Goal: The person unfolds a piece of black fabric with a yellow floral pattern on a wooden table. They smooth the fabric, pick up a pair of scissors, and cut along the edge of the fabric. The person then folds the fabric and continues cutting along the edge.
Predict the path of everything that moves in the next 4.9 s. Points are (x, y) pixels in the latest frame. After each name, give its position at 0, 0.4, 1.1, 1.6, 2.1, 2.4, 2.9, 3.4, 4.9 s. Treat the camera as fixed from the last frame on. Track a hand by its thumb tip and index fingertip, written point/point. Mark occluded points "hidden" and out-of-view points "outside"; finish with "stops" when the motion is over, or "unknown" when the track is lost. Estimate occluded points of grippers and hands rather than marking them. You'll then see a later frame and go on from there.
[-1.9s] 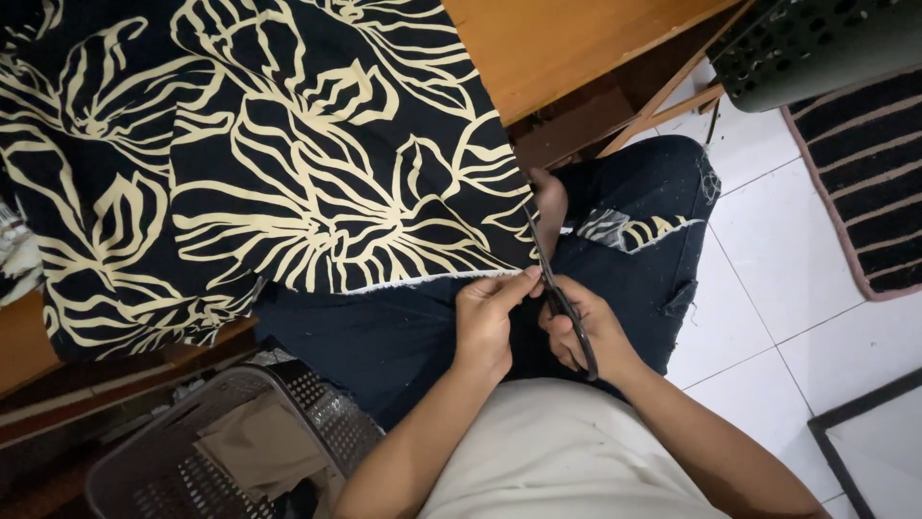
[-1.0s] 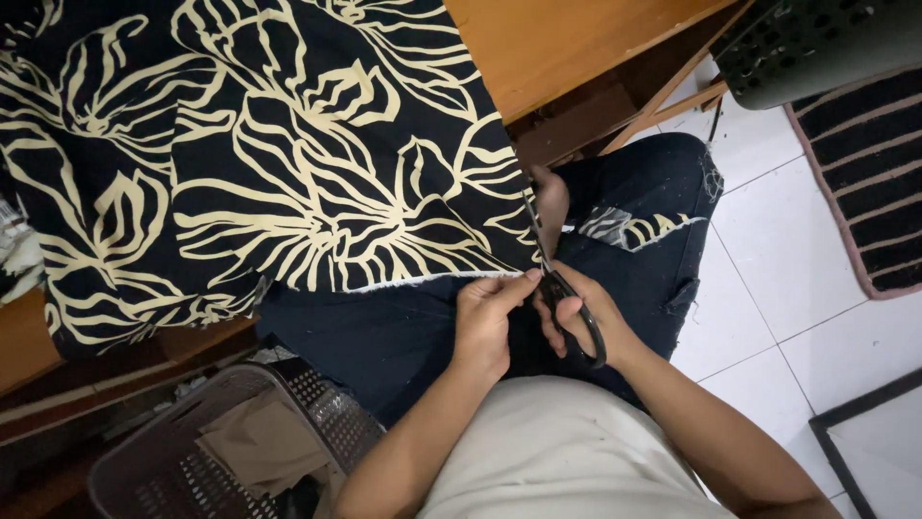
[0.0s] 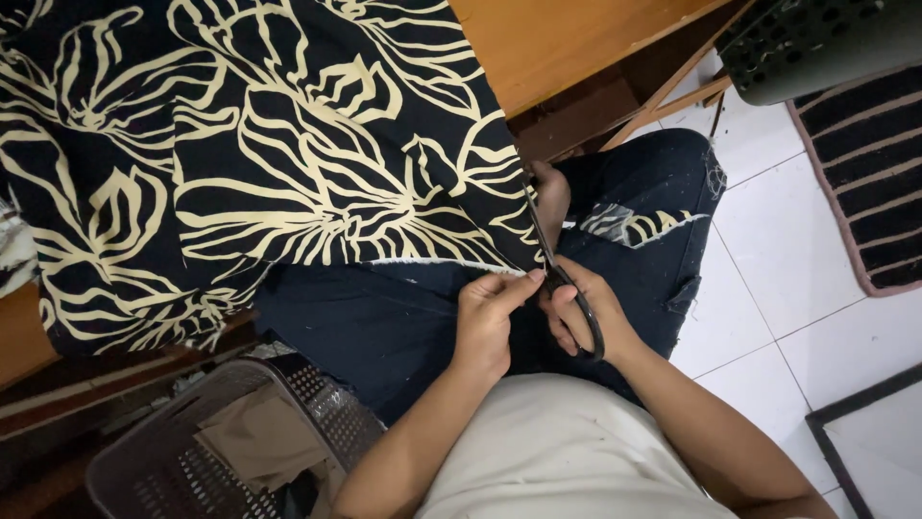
black-handled scissors: (555, 274) (554, 280) (548, 264) (548, 263) (545, 258) (543, 260) (540, 253) (537, 248) (534, 235)
left hand: (543, 273)/(532, 288) (544, 278)/(536, 287) (547, 277)/(537, 289) (542, 278)/(531, 291) (538, 284)/(527, 295) (537, 285)/(526, 295) (551, 290)/(536, 304) (555, 290)/(539, 302) (549, 299)/(534, 308)
right hand: (564, 286)/(537, 306) (575, 283)/(522, 282) (554, 268)/(530, 281) (559, 265)/(529, 285) (558, 265)/(534, 292) (558, 264)/(530, 290) (553, 257)/(518, 279) (543, 255)/(521, 279) (532, 211)/(500, 251)

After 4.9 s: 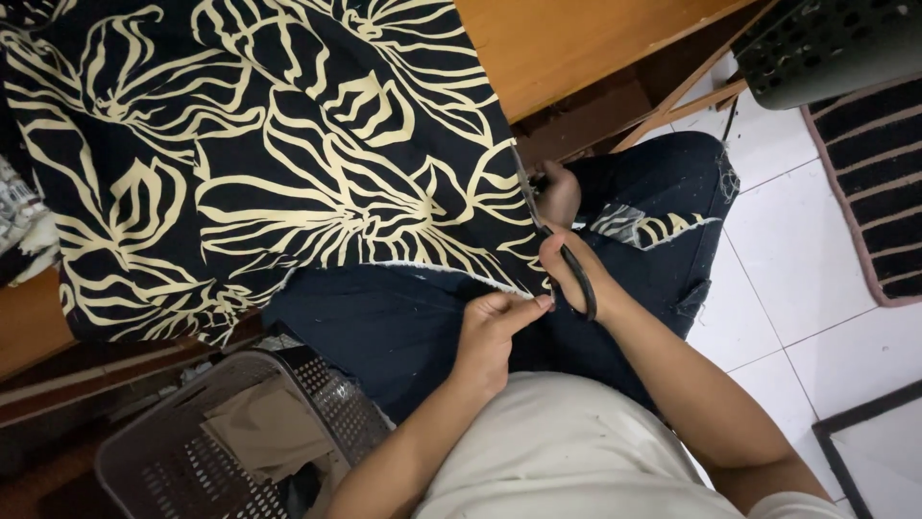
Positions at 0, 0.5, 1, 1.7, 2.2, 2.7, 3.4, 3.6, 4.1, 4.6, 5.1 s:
left hand: (559, 297)/(544, 307) (563, 294)/(549, 304) (558, 307)/(543, 314) (565, 315)/(547, 324) (563, 317)/(547, 327) (562, 317)/(548, 323) (563, 323)/(547, 330) stops
right hand: (545, 210)/(511, 249) (541, 218)/(526, 272) (542, 218)/(501, 241) (556, 223)/(519, 247) (549, 215)/(526, 249) (535, 209)/(526, 259) (530, 215)/(496, 252) (534, 211)/(500, 253) (528, 206)/(491, 244) (535, 215)/(504, 247) (539, 219)/(514, 257)

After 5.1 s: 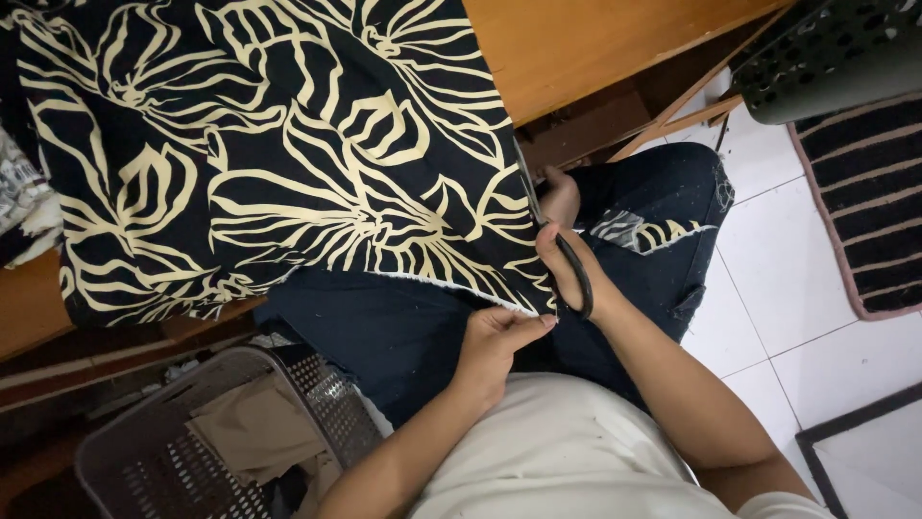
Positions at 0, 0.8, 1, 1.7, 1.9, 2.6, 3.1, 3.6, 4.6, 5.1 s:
left hand: (563, 318)/(549, 327) (564, 320)/(549, 328) (565, 322)/(549, 329) (564, 326)/(547, 335) (564, 328)/(546, 335) (568, 340)/(551, 345) (564, 352)/(542, 363) (562, 352)/(517, 370) (563, 354)/(543, 363) (560, 359)/(531, 371)
right hand: (546, 217)/(518, 255) (538, 203)/(498, 243) (542, 210)/(508, 250) (543, 212)/(522, 255) (539, 206)/(530, 256) (537, 213)/(498, 235) (534, 217)/(504, 226) (535, 219)/(506, 240) (534, 211)/(513, 261) (530, 211)/(494, 249)

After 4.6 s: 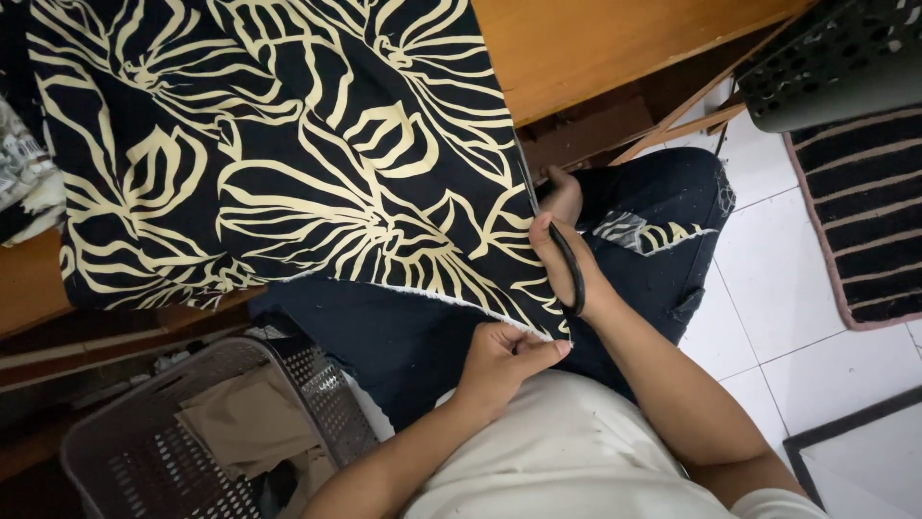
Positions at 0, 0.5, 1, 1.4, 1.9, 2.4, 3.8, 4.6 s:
black-handled scissors: (542, 216) (544, 219) (541, 213) (537, 210) (536, 214) (536, 220) (536, 202) (607, 198)
left hand: (566, 349)/(546, 357) (564, 354)/(535, 365) (567, 358)/(509, 373) (564, 359)/(506, 371) (566, 364)/(520, 374) (561, 370)/(548, 371) (561, 370)/(532, 378) (542, 343)/(518, 355)
right hand: (543, 206)/(520, 256) (542, 205)/(502, 243) (537, 204)/(490, 214) (532, 205)/(503, 229) (529, 210)/(514, 244) (532, 210)/(498, 228) (538, 191)/(537, 183) (580, 205)/(581, 219)

